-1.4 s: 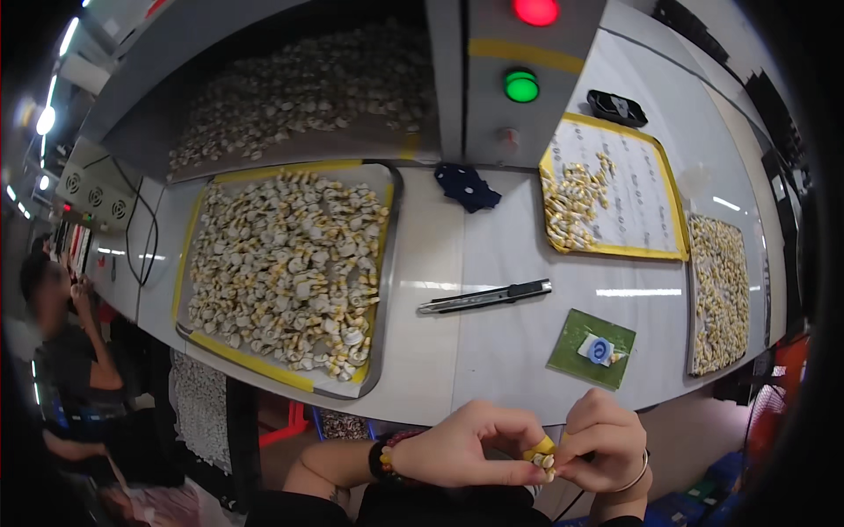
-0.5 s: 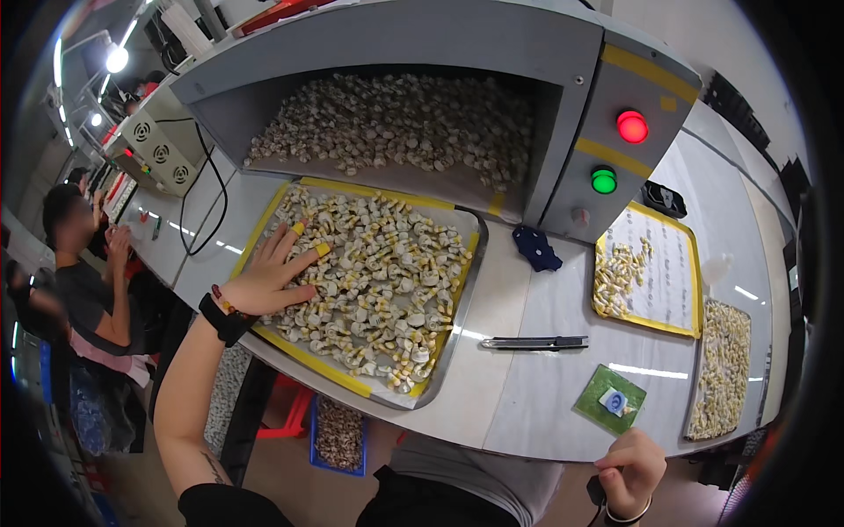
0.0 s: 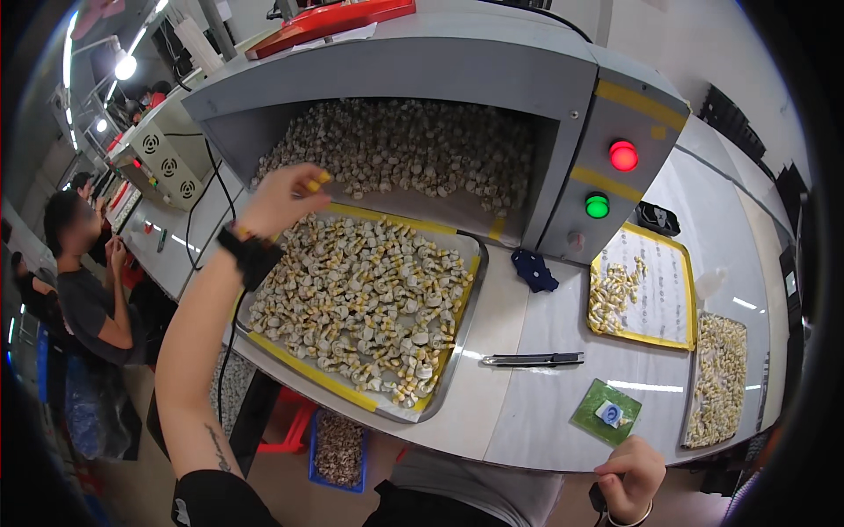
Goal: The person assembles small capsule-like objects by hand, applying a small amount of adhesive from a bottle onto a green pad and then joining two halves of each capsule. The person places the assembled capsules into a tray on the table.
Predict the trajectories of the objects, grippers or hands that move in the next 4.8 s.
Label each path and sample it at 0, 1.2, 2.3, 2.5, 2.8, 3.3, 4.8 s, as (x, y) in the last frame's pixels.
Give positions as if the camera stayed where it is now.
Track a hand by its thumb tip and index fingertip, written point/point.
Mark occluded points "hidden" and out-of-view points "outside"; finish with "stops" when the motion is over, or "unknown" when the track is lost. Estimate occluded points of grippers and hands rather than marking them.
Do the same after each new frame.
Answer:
white and yellow figurine body: hidden (494, 463) (545, 471) (552, 477) (555, 484) hidden (521, 483)
small white and yellow limb piece: hidden hidden (622, 417) (573, 468) (572, 467) hidden (526, 497)
left hand: (334, 209)/(328, 184) (480, 466)/(508, 461) (537, 456)/(554, 472) (546, 460)/(555, 478) (554, 466)/(558, 483) (545, 482)/(554, 481) (515, 504)/(536, 476)
right hand: (600, 472)/(604, 468) (641, 320)/(646, 316) (622, 432)/(621, 427) (589, 467)/(593, 456) (578, 474)/(587, 458) (577, 479)/(583, 465) (651, 430)/(649, 421)

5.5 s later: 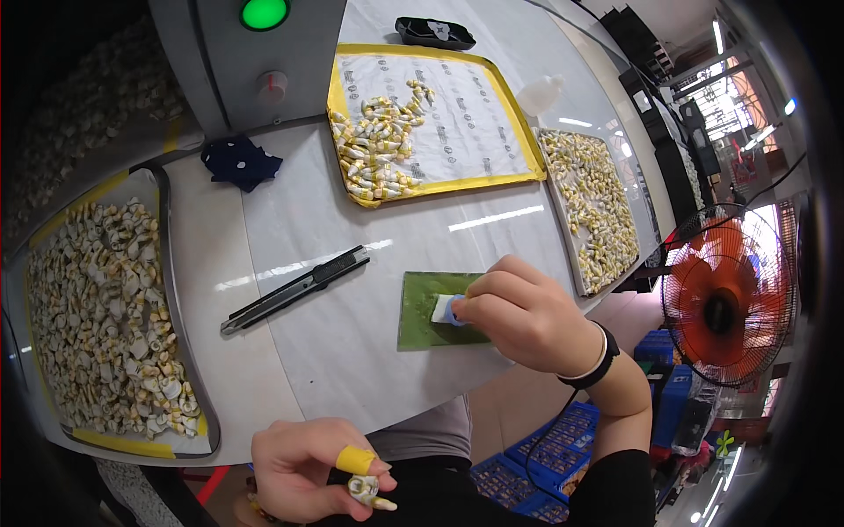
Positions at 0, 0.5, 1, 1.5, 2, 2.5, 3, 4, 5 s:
white and yellow figurine body: (363, 489) (379, 482) (408, 479) (412, 483) (379, 464) (395, 462) (430, 421) hidden hidden
small white and yellow limb piece: (384, 505) (408, 491) (433, 487) (436, 489) (363, 468) (378, 465) hidden hidden hidden
small white and yellow limb piece: (455, 311) (457, 335) (420, 467) (419, 472) (386, 474) (402, 472) hidden hidden hidden
left hand: (368, 521)/(379, 464) (401, 496)/(381, 454) (417, 488)/(408, 456) (427, 485)/(407, 461) (389, 477)/(375, 440) (401, 474)/(395, 451) (441, 434)/(433, 408) (461, 463)/(457, 447) (466, 467)/(459, 449)
right hand: (481, 316)/(467, 310) (478, 349)/(474, 343) (429, 466)/(432, 462) (427, 464)/(433, 465) (427, 460)/(419, 460) (424, 464)/(422, 470) (454, 442)/(440, 436) (461, 482)/(467, 457) (465, 491)/(473, 460)

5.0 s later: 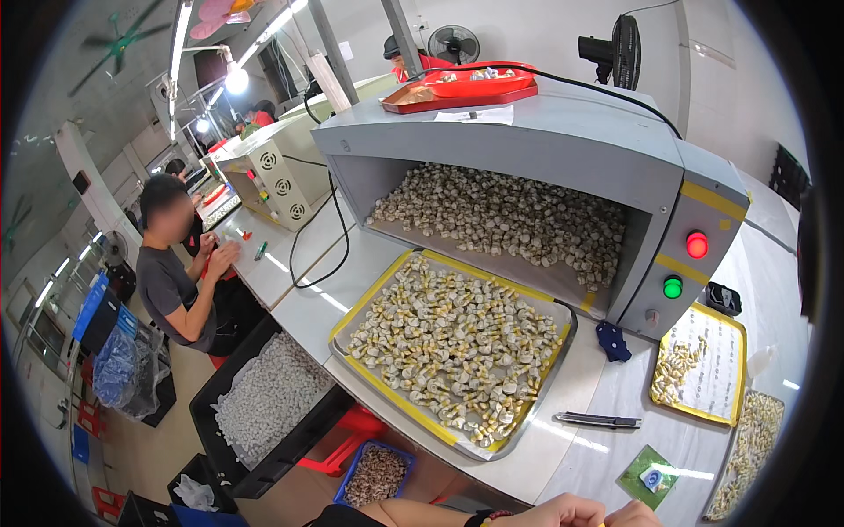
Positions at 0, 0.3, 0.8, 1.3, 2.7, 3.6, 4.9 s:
translucent white glue bottle: (761, 358) (761, 358) (761, 358) (761, 358) (715, 457) (667, 523) (761, 387)
white and yellow figurine body: hidden hidden hidden hidden (538, 498) (559, 497) (564, 485)
left hand: outside outside (515, 435)/(514, 422) (525, 266)/(521, 246) (543, 509)/(543, 503) (552, 502)/(562, 501) (551, 491)/(578, 483)
right hand: outside outside outside/(626, 523) outside/(654, 522) (698, 471)/(714, 453) outside (759, 387)/(758, 384)

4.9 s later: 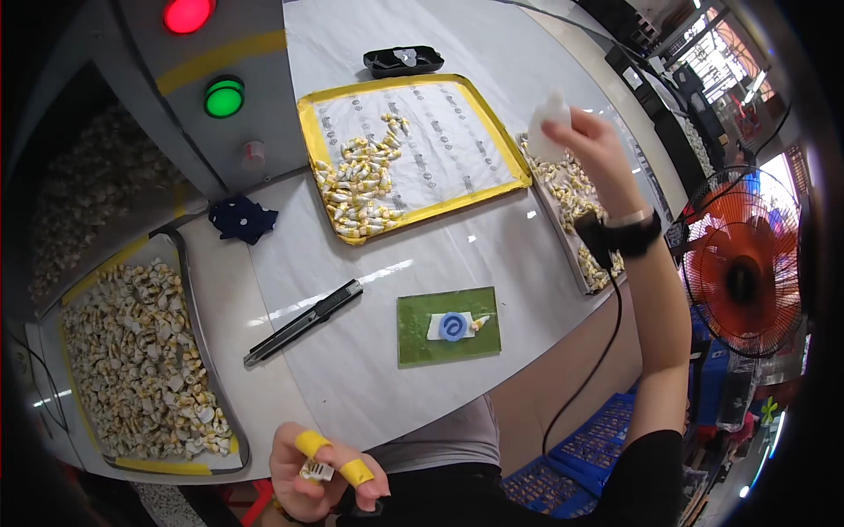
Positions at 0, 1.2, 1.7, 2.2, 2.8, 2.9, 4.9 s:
translucent white glue bottle: (549, 129) (516, 103) stops
white and yellow figurine body: (316, 470) (384, 426) (408, 430) (379, 467) (407, 456) (413, 457) (418, 417)
small white and yellow limb piece: hidden hidden hidden (478, 330) (465, 355) (473, 391) hidden
left hand: (309, 491)/(335, 450) (381, 441)/(401, 408) (399, 440)/(424, 411) (336, 470)/(404, 447) (366, 455)/(427, 447) (379, 452)/(434, 447) (404, 421)/(428, 407)
right hand: (545, 130)/(538, 127) (484, 155)/(487, 148) (547, 279)/(552, 279) (503, 336)/(489, 335) (493, 359)/(474, 356) (490, 387)/(472, 384) unknown

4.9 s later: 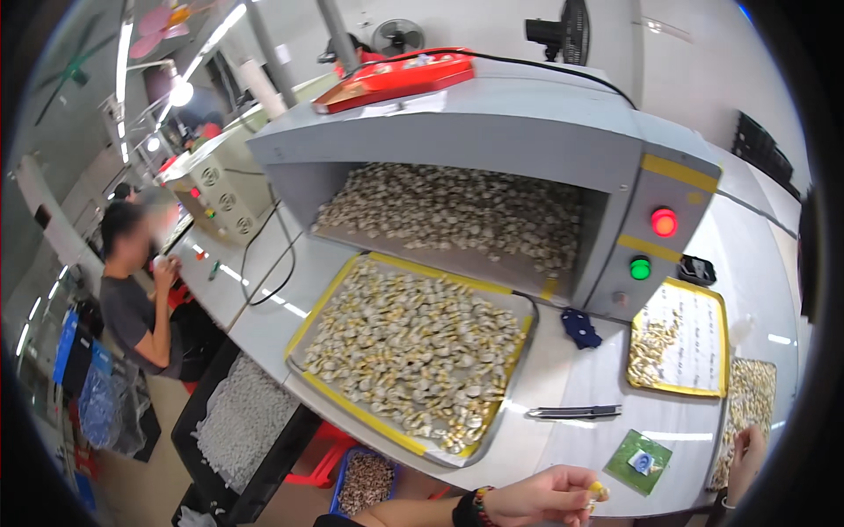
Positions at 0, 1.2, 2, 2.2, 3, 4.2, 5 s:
white and yellow figurine body: (592, 499) (562, 511) outside outside outside hidden hidden
small white and yellow limb piece: hidden (560, 521) outside outside outside hidden hidden
left hand: (589, 495)/(598, 498) (556, 526)/(567, 501) outside/(585, 521) outside/(589, 519) outside/(583, 511) (479, 326)/(480, 291) (544, 409)/(559, 403)

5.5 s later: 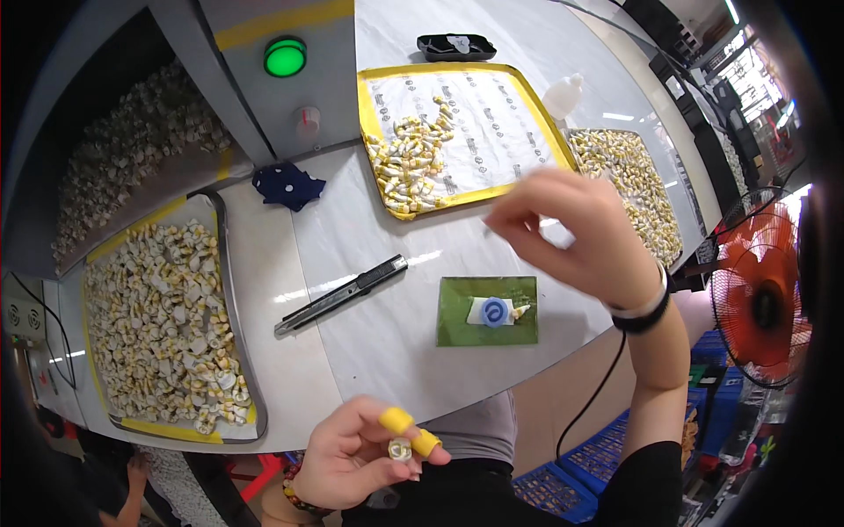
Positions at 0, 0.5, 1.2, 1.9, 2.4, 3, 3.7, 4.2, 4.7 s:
white and yellow figurine body: (400, 449) (403, 441) (448, 439) (461, 443) (460, 436) (441, 419) (411, 444) (393, 457) (436, 470)
small white and yellow limb piece: (488, 231) (500, 318) (463, 428) (463, 431) (466, 423) (446, 401) (420, 453) (406, 470) (460, 478)
small white and yellow limb piece: hidden hidden hidden hidden hidden hidden (562, 317) (522, 375) (457, 448)
left hand: (402, 468)/(409, 433) (367, 458)/(413, 421) (422, 436)/(455, 427) (441, 429)/(459, 438) (439, 424)/(461, 435) (415, 399)/(461, 416) (399, 458)/(412, 421) (394, 484)/(404, 433) (445, 481)/(441, 453)
right hand: (507, 230)/(500, 225) (532, 331)/(512, 316) (489, 430)/(479, 424) (490, 429)/(475, 431) (511, 398)/(498, 392) (637, 235)/(641, 231) (577, 311)/(565, 301) (519, 322)/(514, 316) (476, 435)/(471, 433)

